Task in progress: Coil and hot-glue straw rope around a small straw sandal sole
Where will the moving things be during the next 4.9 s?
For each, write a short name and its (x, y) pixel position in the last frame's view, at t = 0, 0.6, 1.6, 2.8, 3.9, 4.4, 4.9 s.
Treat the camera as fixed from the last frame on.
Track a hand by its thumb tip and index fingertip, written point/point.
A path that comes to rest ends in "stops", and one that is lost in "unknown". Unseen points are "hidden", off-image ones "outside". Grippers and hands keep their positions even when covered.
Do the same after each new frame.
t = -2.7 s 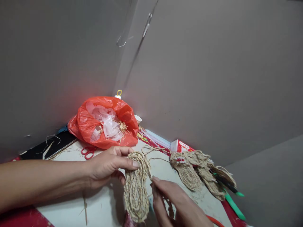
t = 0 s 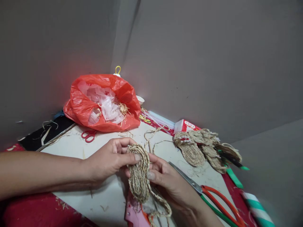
small coiled straw sandal sole: (139, 173) (147, 166) (150, 172) (148, 172) (147, 174) (145, 161) (143, 161)
braided straw rope: (162, 202) (166, 209) (180, 213) stops
left hand: (150, 158)/(139, 156) (150, 172)/(150, 138) (147, 190)/(156, 148) (133, 181)/(163, 150) (126, 183)/(167, 152) (142, 178)/(158, 139) (142, 184)/(152, 141)
right hand: (146, 175)/(142, 165) (148, 176)/(153, 157) (153, 190)/(166, 171) (153, 189)/(166, 169) (150, 190)/(161, 169) (147, 186)/(157, 151) (150, 182)/(150, 156)

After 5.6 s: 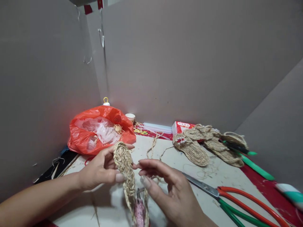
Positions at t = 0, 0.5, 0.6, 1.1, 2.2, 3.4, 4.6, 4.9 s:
small coiled straw sandal sole: (124, 164) (129, 190) (130, 193) (131, 197) (133, 204) (128, 191) (133, 195) (136, 206)
left hand: (125, 181)/(132, 150) (123, 194)/(143, 181) (124, 198)/(146, 182) (123, 206)/(148, 183) (123, 218)/(150, 196) (119, 198)/(144, 184) (123, 205)/(143, 189) (125, 213)/(144, 190)
right hand: (143, 179)/(138, 166) (146, 164)/(140, 161) (145, 164)/(139, 168) (146, 167)/(139, 173) (147, 176)/(138, 184) (143, 172)/(143, 178) (146, 204)/(134, 184) (138, 193)/(138, 199)

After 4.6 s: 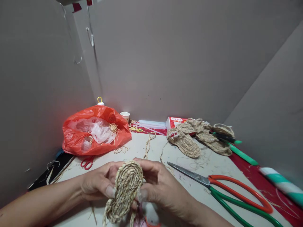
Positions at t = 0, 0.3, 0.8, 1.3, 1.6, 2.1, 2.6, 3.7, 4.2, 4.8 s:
small coiled straw sandal sole: (125, 190) (129, 201) (128, 197) (129, 193) (129, 195) (129, 183) (127, 160) (120, 179) (122, 165) (121, 170)
braided straw rope: (133, 217) (133, 217) (133, 217) (133, 217) (133, 217) (133, 217) (133, 217) (133, 217) (121, 204) (127, 209)
left hand: (115, 201)/(135, 184) (118, 208)/(137, 185) (119, 206)/(137, 183) (118, 200)/(138, 185) (119, 203)/(142, 183) (122, 192)/(133, 174) (128, 171)/(125, 156) (125, 167)/(126, 173) (122, 156)/(126, 162) (115, 182)/(131, 165)
right hand: (136, 198)/(126, 180) (129, 188)/(130, 194) (137, 168)/(136, 179) (147, 158)/(133, 158) (139, 166)/(135, 173) (143, 154)/(135, 162) (126, 169)/(130, 183) (126, 173)/(120, 186) (125, 178)/(127, 189) (126, 182)/(125, 193)

